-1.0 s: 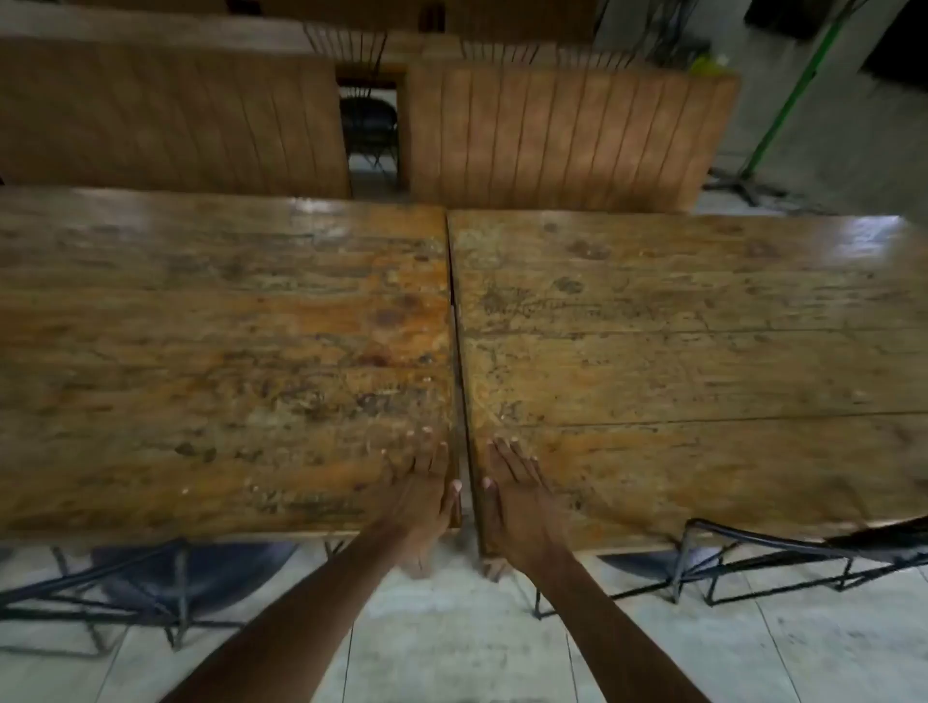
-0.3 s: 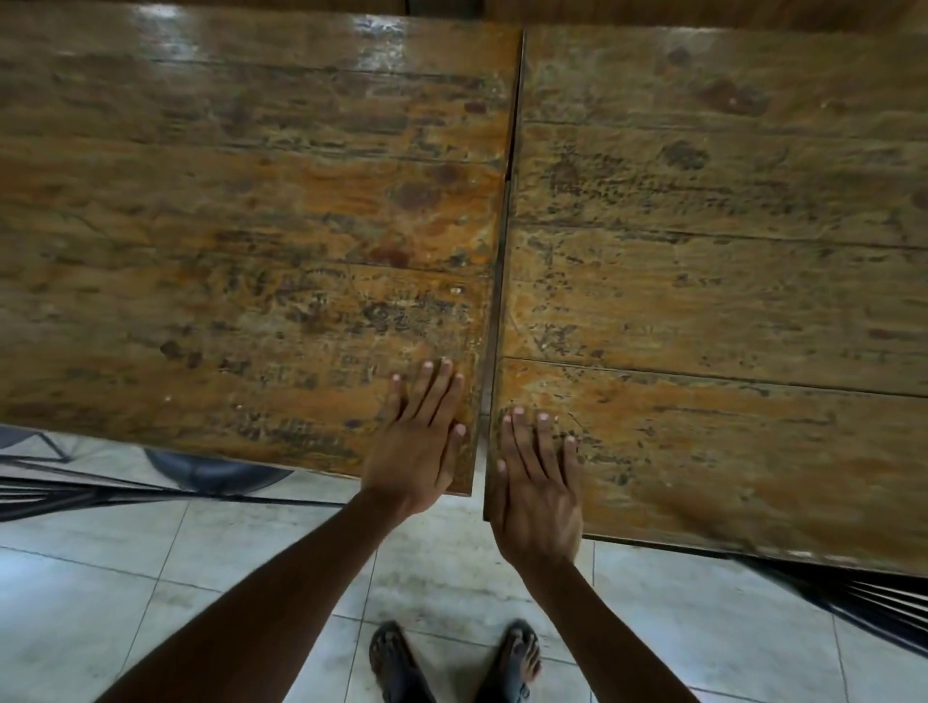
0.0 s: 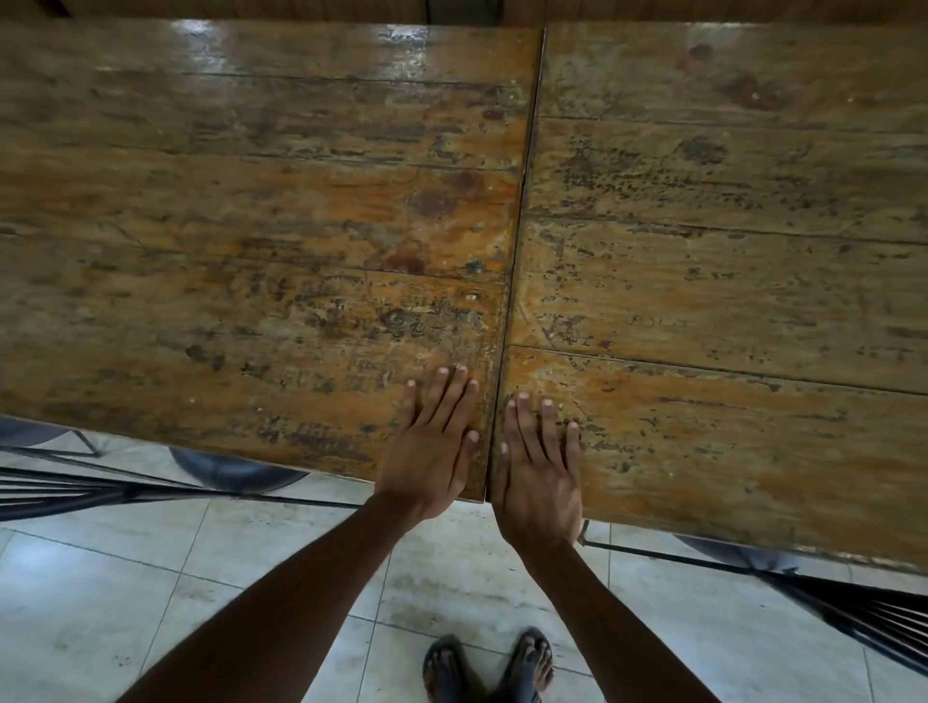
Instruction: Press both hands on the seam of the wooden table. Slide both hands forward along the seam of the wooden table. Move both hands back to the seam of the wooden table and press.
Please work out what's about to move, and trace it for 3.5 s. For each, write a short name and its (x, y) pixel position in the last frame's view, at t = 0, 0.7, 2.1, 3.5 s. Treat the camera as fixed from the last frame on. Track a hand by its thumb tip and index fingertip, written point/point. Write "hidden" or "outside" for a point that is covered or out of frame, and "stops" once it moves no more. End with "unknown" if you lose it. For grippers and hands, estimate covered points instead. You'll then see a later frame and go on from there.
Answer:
worn wooden plank table: (732, 290) (780, 359) hidden hidden
left hand: (471, 429)/(468, 381) (319, 448)/(298, 371) outside outside
right hand: (506, 446)/(520, 402) (367, 434)/(383, 369) outside outside

